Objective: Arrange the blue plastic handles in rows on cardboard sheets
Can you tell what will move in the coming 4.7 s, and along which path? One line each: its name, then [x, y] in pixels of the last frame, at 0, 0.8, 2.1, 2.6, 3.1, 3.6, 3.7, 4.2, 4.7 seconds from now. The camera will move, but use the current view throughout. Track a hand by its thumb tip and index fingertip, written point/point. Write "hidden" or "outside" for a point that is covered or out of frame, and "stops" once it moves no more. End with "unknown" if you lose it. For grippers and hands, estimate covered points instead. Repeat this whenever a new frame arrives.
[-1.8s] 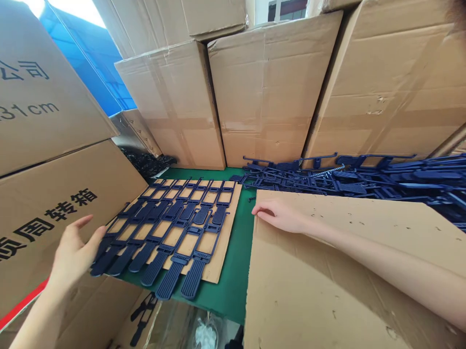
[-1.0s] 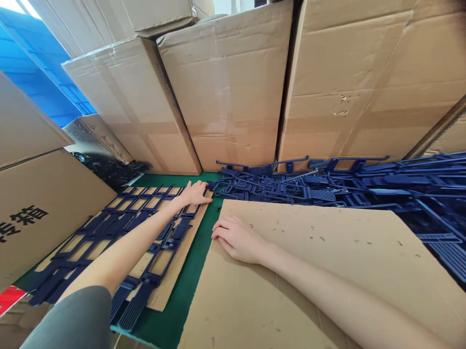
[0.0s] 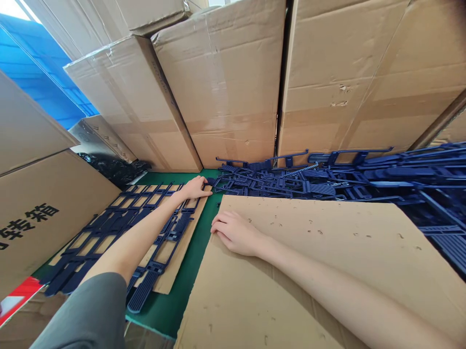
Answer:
blue plastic handle: hidden hidden [285, 165] [237, 236] [239, 238] [218, 235] [219, 234] [220, 237] [220, 237]
left hand: [212, 194]/[208, 185] [213, 190]/[210, 181] [224, 202]/[232, 196] [226, 200]/[233, 197] [225, 199]/[232, 197] [225, 205]/[230, 189] [225, 205]/[231, 190] [228, 202]/[229, 190] [229, 203]/[229, 192]
right hand: [218, 231]/[213, 236] [218, 231]/[213, 235] [276, 151]/[281, 144] [237, 205]/[249, 207] [231, 219]/[233, 223] [224, 239]/[215, 237] [231, 219]/[225, 223] [279, 189]/[279, 188] [297, 167]/[297, 170]

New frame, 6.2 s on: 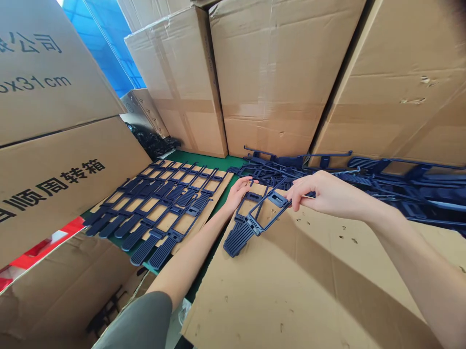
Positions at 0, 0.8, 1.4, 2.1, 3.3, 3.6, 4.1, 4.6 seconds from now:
blue plastic handle: [256, 223] [250, 276] [222, 322] [219, 297] [223, 276] stops
blue plastic handle: hidden hidden hidden hidden hidden [286, 165] [300, 176] [293, 230]
right hand: [300, 200]/[296, 215] [261, 248]/[260, 235] [236, 275]/[233, 261] [234, 260]/[235, 250] [298, 185]/[290, 183] [317, 165]/[310, 160] [345, 143]/[347, 133] [318, 181]/[313, 182]

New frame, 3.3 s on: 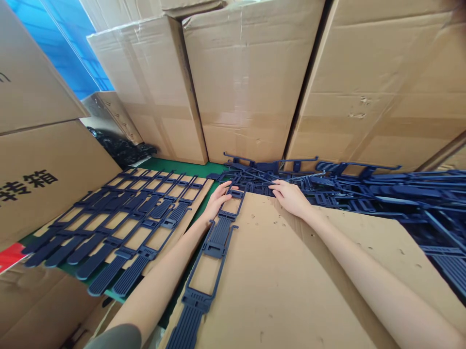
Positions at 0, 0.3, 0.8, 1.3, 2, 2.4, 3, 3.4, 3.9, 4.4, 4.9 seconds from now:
blue plastic handle: hidden [264, 172] [275, 182] [270, 236] [271, 251] [269, 250] [277, 238] [274, 238] [259, 222] [254, 224] [254, 220]
left hand: [232, 196]/[233, 183] [232, 196]/[233, 183] [232, 196]/[233, 183] [233, 195]/[234, 183] [233, 195]/[234, 183] [233, 196]/[234, 184] [232, 195]/[233, 181] [233, 195]/[238, 189] [232, 196]/[236, 193] stops
right hand: [275, 191]/[268, 189] [290, 171]/[284, 167] [309, 152]/[311, 143] [290, 187]/[286, 188] [284, 218]/[286, 216] [274, 222]/[257, 215] [283, 211]/[275, 210] [274, 212]/[270, 210] [267, 200]/[263, 198] [264, 202]/[259, 200] [233, 237]/[228, 236]

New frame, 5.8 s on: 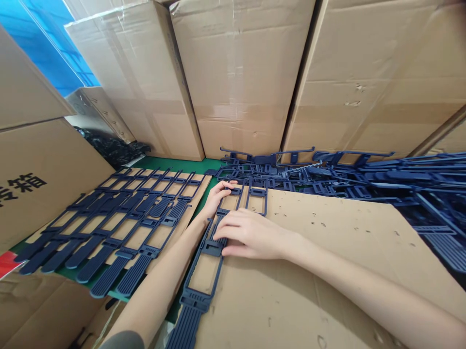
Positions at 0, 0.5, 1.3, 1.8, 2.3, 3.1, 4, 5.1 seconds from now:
blue plastic handle: [255, 211] [251, 216] [251, 215] [251, 215] [251, 215] [242, 212] [246, 214] [249, 218]
blue plastic handle: hidden hidden hidden [272, 175] [317, 156] [263, 242] stops
right hand: [222, 253]/[217, 241] [253, 203]/[250, 195] [290, 179]/[286, 176] [302, 163]/[297, 159] [353, 142]/[347, 139] [257, 203]/[252, 192] [257, 190]/[259, 195] [254, 217]/[249, 218]

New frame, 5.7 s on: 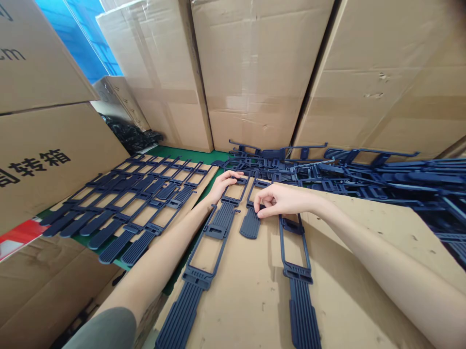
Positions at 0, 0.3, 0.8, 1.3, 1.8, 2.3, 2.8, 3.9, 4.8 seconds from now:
blue plastic handle: [297, 270] [297, 270] [278, 268] [246, 269] [245, 277] [237, 287] [235, 289] [236, 289] [238, 292]
right hand: [259, 218]/[259, 216] [262, 215]/[260, 211] [248, 202]/[245, 194] [245, 207]/[239, 195] [259, 237]/[264, 231] [254, 247]/[259, 239] [251, 229]/[256, 231] [254, 227]/[259, 231] [250, 243]/[249, 236]

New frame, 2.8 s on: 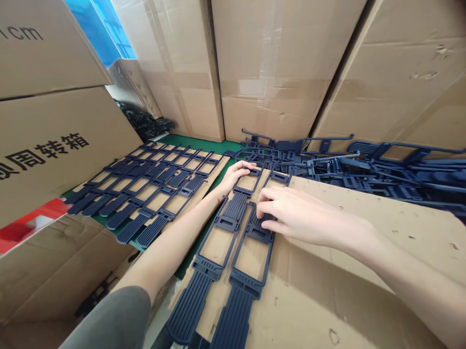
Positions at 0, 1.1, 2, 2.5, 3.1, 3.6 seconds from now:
right hand: [264, 221]/[268, 224] [267, 219]/[272, 224] [263, 235]/[261, 228] [319, 172]/[317, 167] [316, 172]/[306, 166] [318, 170]/[313, 171]

